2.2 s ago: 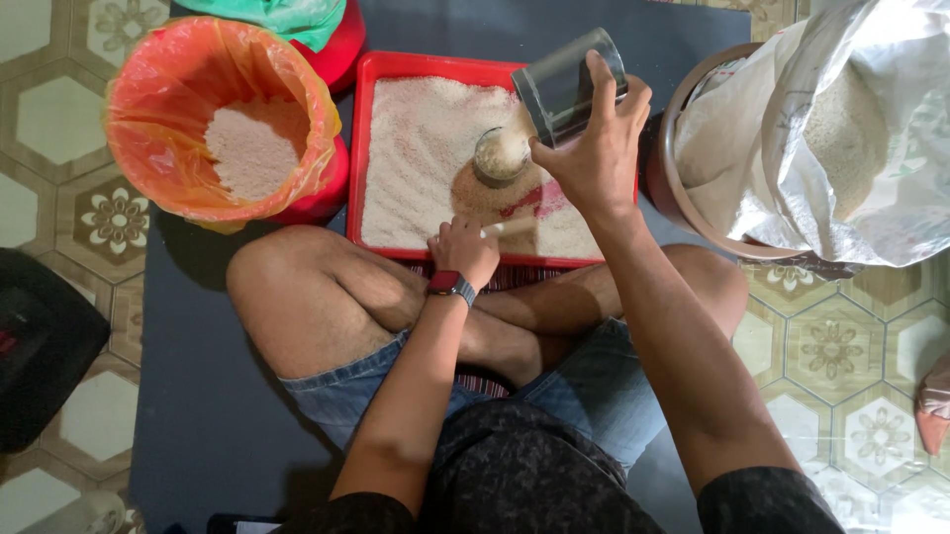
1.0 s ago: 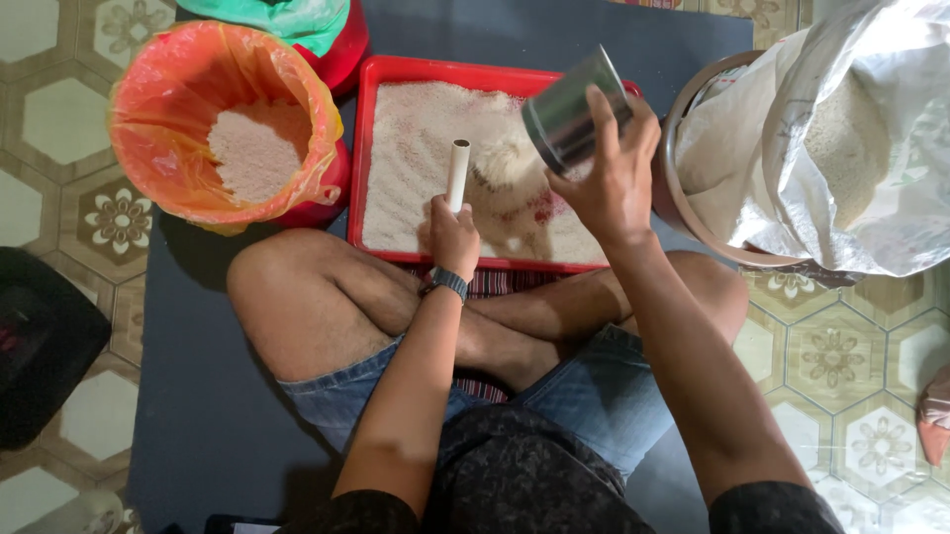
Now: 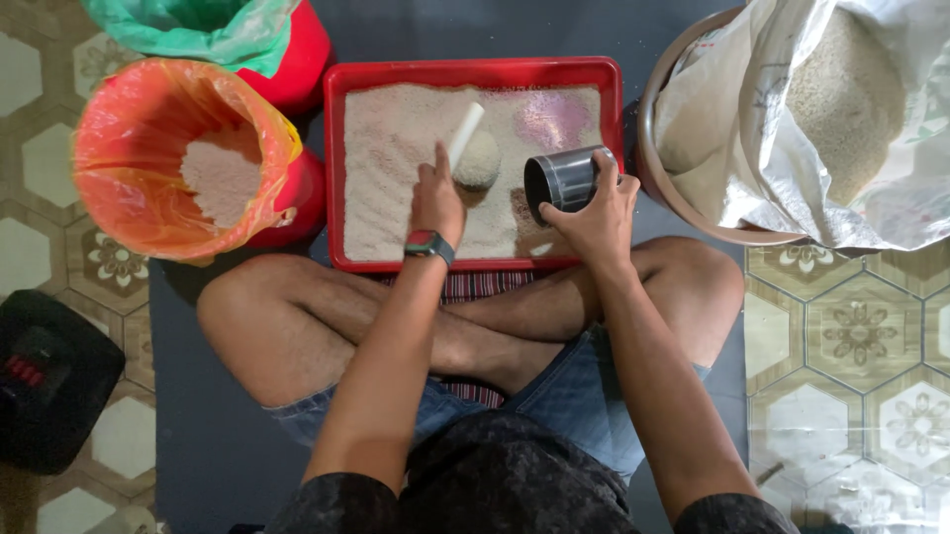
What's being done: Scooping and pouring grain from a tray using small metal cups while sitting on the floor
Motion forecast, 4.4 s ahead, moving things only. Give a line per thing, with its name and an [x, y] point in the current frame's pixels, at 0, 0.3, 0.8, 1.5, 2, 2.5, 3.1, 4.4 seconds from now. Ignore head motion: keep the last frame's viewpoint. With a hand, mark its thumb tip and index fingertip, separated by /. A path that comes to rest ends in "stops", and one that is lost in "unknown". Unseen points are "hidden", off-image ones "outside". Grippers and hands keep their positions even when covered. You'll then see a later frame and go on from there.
smaller shiny metal cup: [475, 163] [475, 163] [475, 163] [475, 163] [475, 163] [463, 153] [230, 111] [87, 100]
short white pipe: [460, 139] [487, 173] [458, 125] [488, 248] [472, 250] stops
left hand: [448, 184]/[440, 138] [464, 211]/[465, 165] [446, 172]/[437, 128] [473, 259]/[486, 236] [485, 231]/[451, 203] [490, 176]/[443, 129] [287, 95]/[186, 47] [50, 68]/[99, 50]

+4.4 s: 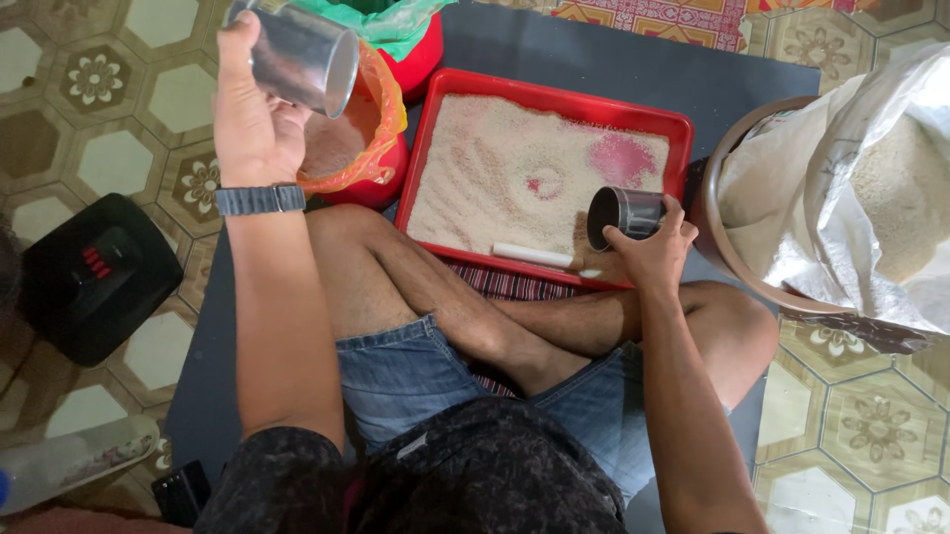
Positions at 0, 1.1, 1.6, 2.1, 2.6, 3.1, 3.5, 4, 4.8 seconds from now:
larger dark metal cup: [626, 217] [630, 214] [634, 207] [645, 182] [555, 183] [636, 148] [649, 156] stops
smaller shiny metal cup: [297, 56] [330, 69] [484, 157] [496, 213] [491, 201] [507, 189] [535, 191] [619, 218] [897, 183]
left hand: [247, 32]/[268, 28] [300, 46]/[280, 26] [490, 133]/[453, 125] [504, 198]/[465, 198] [511, 223]/[465, 180] [509, 189]/[488, 195] [548, 217]/[505, 160] [601, 273]/[613, 224] [519, 262]/[520, 238]
right hand: [608, 233]/[668, 197] [611, 230]/[674, 196] [610, 221]/[676, 189] [600, 211]/[669, 168] [545, 235]/[567, 175] [628, 152]/[702, 148] [659, 164]/[670, 184] [645, 209]/[635, 209] [865, 185]/[928, 165]

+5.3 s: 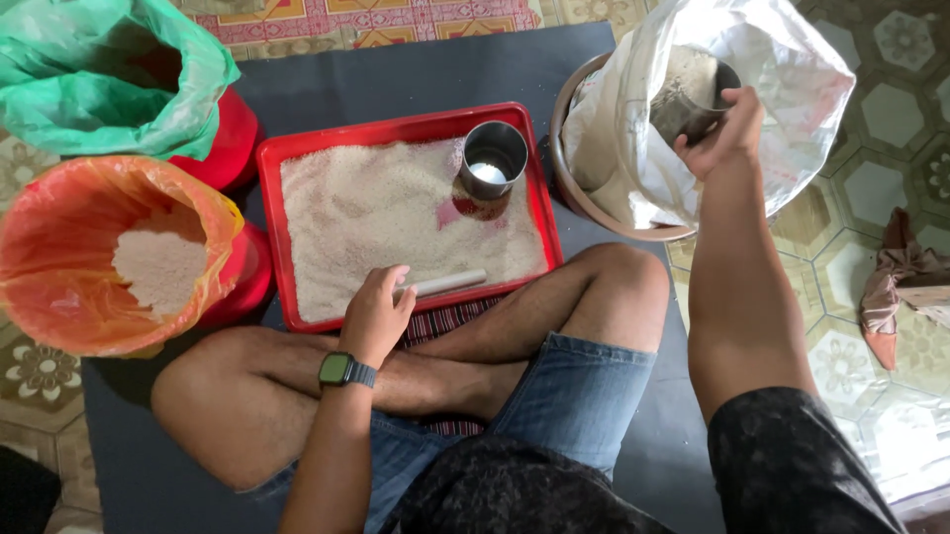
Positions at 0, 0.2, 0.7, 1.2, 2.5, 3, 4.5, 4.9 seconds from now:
smaller shiny metal cup: [693, 98] [706, 106] [748, 37] [491, 145] [695, 60] [678, 82] [476, 121] [492, 97]
right hand: [727, 89]/[698, 89] [737, 95]/[709, 93] [806, 32]/[753, 27] [495, 150]/[511, 102] [672, 86]/[728, 37] [687, 83]/[669, 93] [470, 153]/[504, 78] [473, 145]/[508, 75]

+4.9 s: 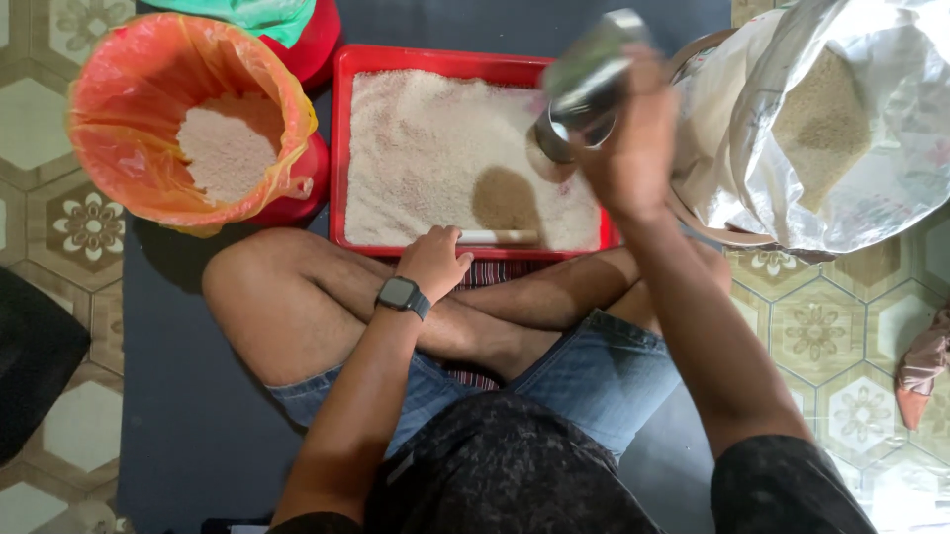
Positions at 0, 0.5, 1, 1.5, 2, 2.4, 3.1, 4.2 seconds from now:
smaller shiny metal cup: [597, 71] [884, 122] [767, 141] [807, 116] [892, 37] [643, 105] [576, 104] hidden
left hand: [465, 254]/[455, 239] [465, 253]/[459, 229] [387, 180]/[388, 156] [396, 194]/[396, 175] [397, 182]/[399, 163] [376, 152]/[369, 126] [311, 178]/[309, 141] [334, 177]/[308, 161]
right hand: [559, 120]/[625, 49] [840, 142]/[935, 94] [763, 133]/[774, 140] [863, 111]/[811, 101] outside [670, 105]/[671, 92] [545, 165]/[580, 88] [791, 143]/[822, 112]

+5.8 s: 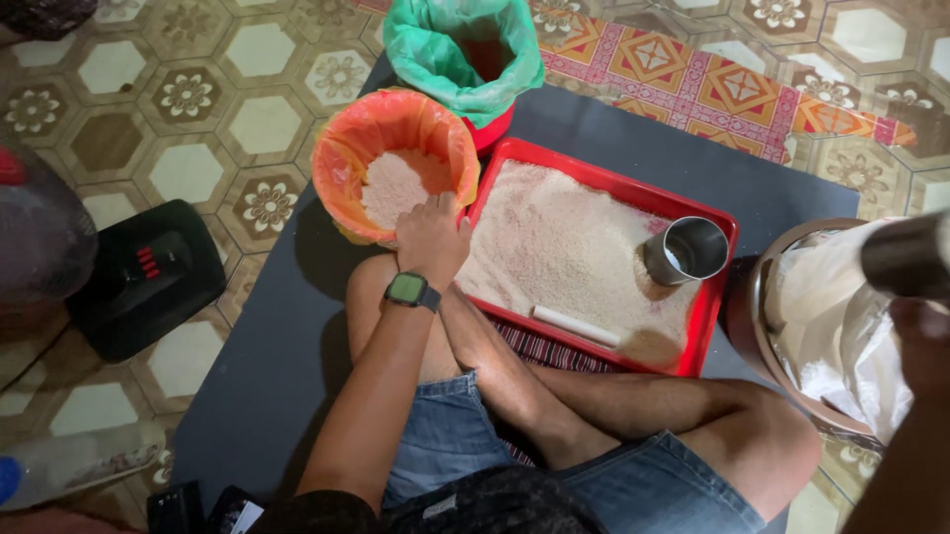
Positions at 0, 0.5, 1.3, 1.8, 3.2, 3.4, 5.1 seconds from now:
smaller shiny metal cup: [908, 255] [689, 220] [868, 197] hidden hidden [875, 243] hidden
right hand: outside/[930, 240] [681, 232]/[735, 203] [753, 214]/[838, 177] unknown

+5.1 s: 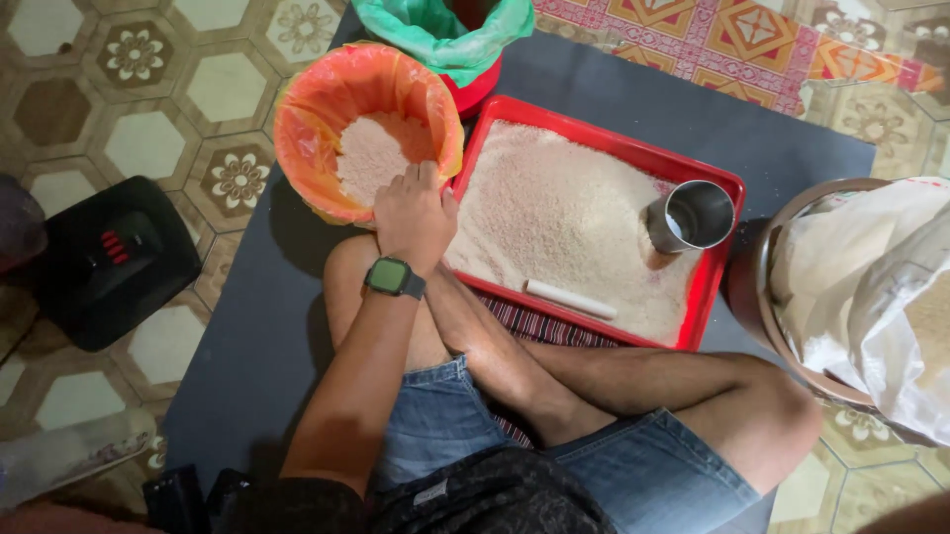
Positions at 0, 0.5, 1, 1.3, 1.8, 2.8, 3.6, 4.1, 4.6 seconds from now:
smaller shiny metal cup: hidden hidden hidden hidden [945, 260] [641, 207] [658, 196] [704, 285] [701, 279]
left hand: [447, 194]/[435, 177] [447, 191]/[433, 176] [449, 188]/[435, 176] [440, 189]/[426, 178] [434, 202]/[417, 189] [439, 203]/[427, 190] [484, 211]/[479, 191] [486, 259]/[487, 264] [488, 261]/[493, 266]

